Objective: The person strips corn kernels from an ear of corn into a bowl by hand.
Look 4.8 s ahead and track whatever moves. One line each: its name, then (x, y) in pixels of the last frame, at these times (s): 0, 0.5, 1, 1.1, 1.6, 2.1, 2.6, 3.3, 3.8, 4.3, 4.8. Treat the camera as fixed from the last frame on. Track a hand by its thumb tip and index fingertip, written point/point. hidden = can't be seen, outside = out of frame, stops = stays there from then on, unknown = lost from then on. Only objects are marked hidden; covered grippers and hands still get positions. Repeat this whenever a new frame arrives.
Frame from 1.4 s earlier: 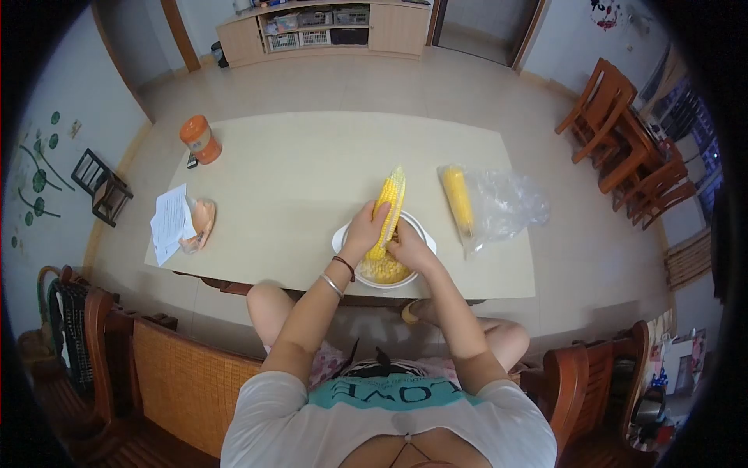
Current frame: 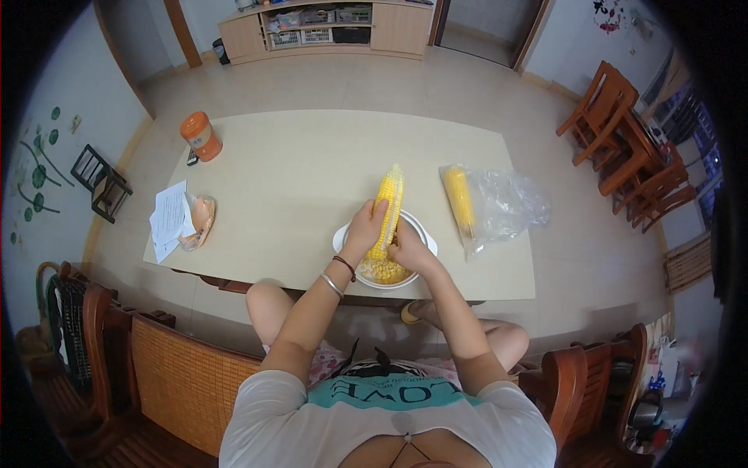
yellow ear of corn: (386, 213) (386, 212) (385, 211) (385, 211) (382, 209) (381, 208) (374, 208) (375, 210) (389, 223) (386, 234) (389, 234)
left hand: (385, 202)/(382, 210) (384, 201)/(381, 210) (381, 200)/(380, 209) (381, 200)/(381, 209) (375, 197)/(379, 210) (372, 195)/(380, 208) (364, 194)/(377, 199) (370, 199)/(374, 193) (393, 232)/(392, 203) (387, 250)/(397, 211) (390, 249)/(400, 210)
right hand: (390, 246)/(387, 215) (386, 250)/(384, 214) (384, 251)/(384, 209) (386, 249)/(388, 209) (382, 257)/(387, 208) (386, 251)/(388, 206) (386, 255)/(388, 212) (383, 253)/(383, 215) (408, 221)/(401, 210) (404, 223)/(397, 209) (407, 228)/(405, 209)

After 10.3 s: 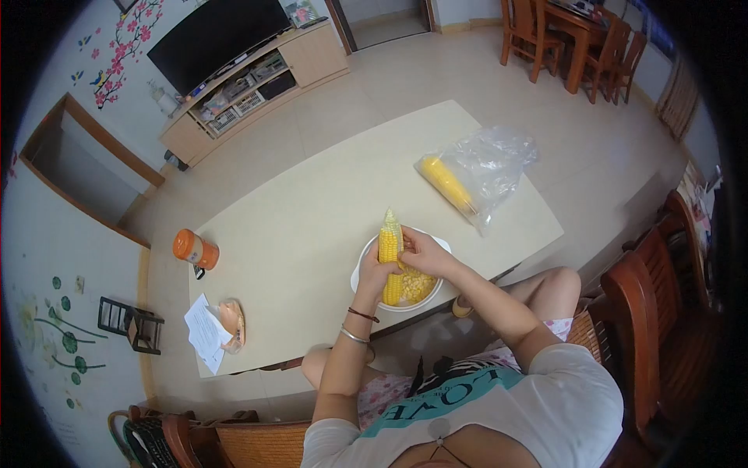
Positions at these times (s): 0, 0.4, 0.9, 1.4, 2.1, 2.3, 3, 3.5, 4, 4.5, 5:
left hand: (398, 271)/(395, 236) (398, 270)/(395, 235) (398, 269)/(393, 235) (401, 258)/(395, 234) (405, 265)/(395, 230) (403, 269)/(393, 234) (405, 271)/(394, 233) (405, 269)/(395, 234) (405, 268)/(393, 233) (404, 262)/(393, 234) (396, 252)/(393, 234)
right hand: (401, 258)/(388, 228) (407, 252)/(393, 231) (399, 260)/(388, 229) (406, 241)/(398, 218) (403, 242)/(393, 220) (402, 245)/(389, 224) (401, 245)/(389, 227) (403, 251)/(390, 223) stops

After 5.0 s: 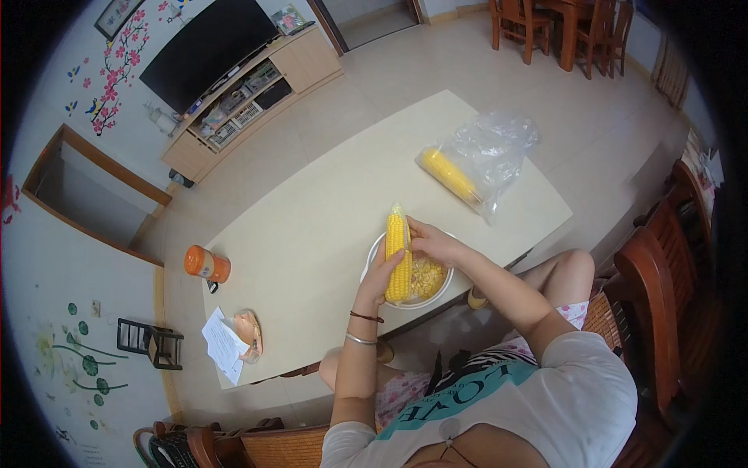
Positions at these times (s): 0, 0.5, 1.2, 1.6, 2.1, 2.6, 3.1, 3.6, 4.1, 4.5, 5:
left hand: (402, 250)/(398, 231) (397, 244)/(397, 230) (399, 245)/(398, 231) (399, 244)/(397, 230) (404, 247)/(399, 231) (397, 246)/(397, 231) (389, 247)/(385, 233) (380, 246)/(383, 235) (385, 245)/(379, 232) (381, 245)/(381, 234) (399, 248)/(386, 231)
right hand: (408, 248)/(394, 219) (408, 250)/(394, 218) (410, 254)/(396, 218) (408, 255)/(396, 219) (413, 257)/(405, 217) (411, 251)/(407, 214) (399, 254)/(385, 247) (396, 250)/(382, 247) (398, 252)/(388, 229) (400, 253)/(389, 232) (405, 257)/(391, 248)

